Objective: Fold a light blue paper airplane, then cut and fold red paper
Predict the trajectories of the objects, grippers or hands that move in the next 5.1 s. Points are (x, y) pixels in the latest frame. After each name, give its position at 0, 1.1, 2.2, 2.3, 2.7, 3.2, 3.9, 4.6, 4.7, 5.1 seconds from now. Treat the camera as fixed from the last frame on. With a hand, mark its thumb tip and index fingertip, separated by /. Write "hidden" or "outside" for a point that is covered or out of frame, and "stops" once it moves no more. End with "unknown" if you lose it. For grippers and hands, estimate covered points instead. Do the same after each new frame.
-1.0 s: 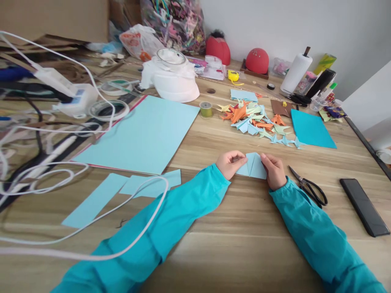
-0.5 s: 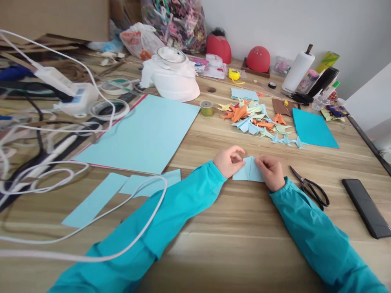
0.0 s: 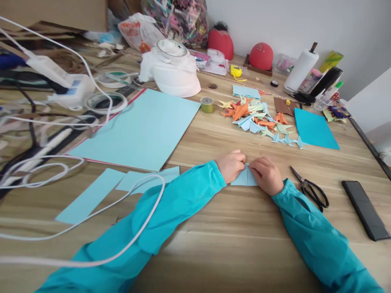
left hand: (244, 168)/(243, 172) (246, 177)/(245, 178) (243, 168)/(242, 170) (243, 167)/(242, 169) (243, 167)/(242, 168) (243, 167)/(241, 170) (244, 163)/(242, 165) stops
right hand: (251, 167)/(248, 169) (254, 175)/(249, 171) (254, 172)/(254, 171) (254, 172)/(255, 171) (254, 172)/(255, 168) (254, 172)/(254, 170) (252, 165)/(254, 169) stops

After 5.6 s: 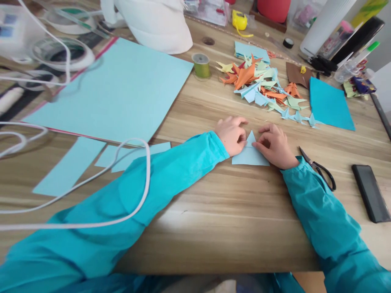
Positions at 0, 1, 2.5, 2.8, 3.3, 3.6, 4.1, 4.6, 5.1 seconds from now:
light blue folded paper airplane: (250, 153) (255, 151) (250, 152) (250, 152) (252, 151) (254, 163) (254, 164) (254, 158) (253, 159)
left hand: (245, 141)/(242, 145) (251, 163)/(255, 152) (245, 148)/(243, 144) (245, 148)/(243, 144) (254, 146)/(251, 142) (260, 152)/(254, 149) (260, 153)/(255, 140) (258, 148)/(251, 147) (258, 146)/(250, 150)
right hand: (255, 143)/(259, 147) (254, 144)/(258, 142) (253, 146)/(255, 144) (254, 146)/(254, 145) (255, 143)/(256, 144) (262, 142)/(257, 148) (265, 140)/(262, 155) (258, 146)/(258, 149) (258, 149)/(258, 155)

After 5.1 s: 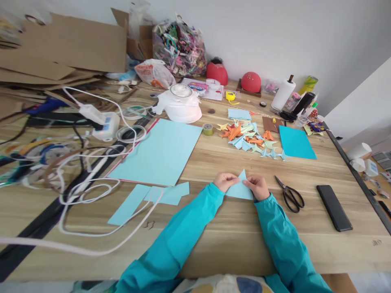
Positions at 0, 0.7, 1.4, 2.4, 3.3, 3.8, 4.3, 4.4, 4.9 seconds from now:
right hand: (243, 181)/(245, 185) (241, 182)/(247, 188) (237, 187)/(243, 191) (242, 180)/(247, 186) (243, 179)/(247, 186) (239, 183)/(243, 190) (241, 186)/(240, 192) (242, 184)/(242, 191) (242, 178)/(247, 189)

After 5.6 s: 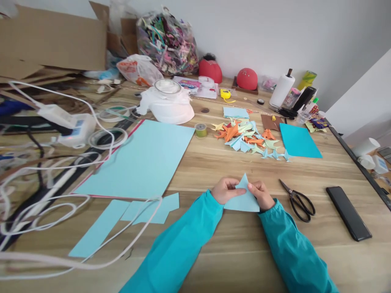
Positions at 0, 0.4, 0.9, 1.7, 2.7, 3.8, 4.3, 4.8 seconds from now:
left hand: (248, 192)/(244, 191) (249, 192)/(245, 190) (246, 184)/(242, 190) (247, 193)/(240, 196) (248, 191)/(244, 192) (247, 194)/(241, 194) (250, 197)/(241, 197) (248, 192)/(244, 189)
right hand: (247, 184)/(253, 198) (247, 183)/(253, 198) (248, 182)/(253, 197) (244, 189)/(252, 198) (251, 184)/(253, 198) (245, 188)/(251, 200) (244, 190)/(249, 198) (245, 187)/(246, 195)

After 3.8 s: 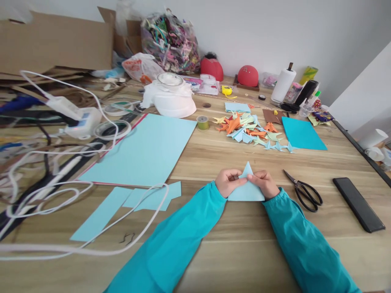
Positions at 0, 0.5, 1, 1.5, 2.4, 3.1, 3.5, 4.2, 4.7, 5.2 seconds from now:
light blue folded paper airplane: (247, 187) (247, 190) (248, 188) (250, 171) (250, 176) (250, 173) (246, 171) stops
left hand: (251, 180)/(244, 182) (253, 183)/(244, 185) (251, 178)/(247, 177) (245, 171)/(237, 169) (246, 179)/(246, 170) (248, 175)/(246, 172) (246, 173)/(242, 174) stops
right hand: (248, 175)/(255, 188) (248, 177)/(253, 187) (248, 175)/(249, 184) (247, 174)/(245, 170) (249, 174)/(250, 171) (254, 170)/(250, 171) (245, 175)/(244, 175) (242, 176)/(242, 175) (246, 174)/(247, 175) (248, 171)/(246, 173)

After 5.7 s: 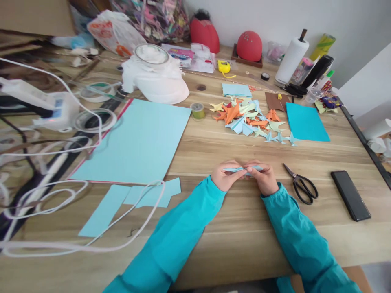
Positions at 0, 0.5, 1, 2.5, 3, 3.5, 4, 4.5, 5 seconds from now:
light blue folded paper airplane: (246, 170) (246, 171) (247, 172) (244, 173) (242, 174) (241, 173) (242, 170) (244, 179) (245, 176)
left hand: (249, 172)/(246, 177) (247, 170)/(246, 174) (246, 171)/(245, 173) (245, 170)/(243, 175) (243, 169)/(241, 171) (226, 155)/(239, 169) (243, 166)/(240, 168) (246, 170)/(239, 178) (246, 172)/(241, 177)
right hand: (247, 170)/(245, 170) (247, 169)/(247, 168) (253, 164)/(247, 168) (246, 170)/(247, 172) (246, 172)/(247, 176) (245, 172)/(247, 175) (247, 169)/(250, 175) (243, 174)/(246, 184) (245, 171)/(246, 180)

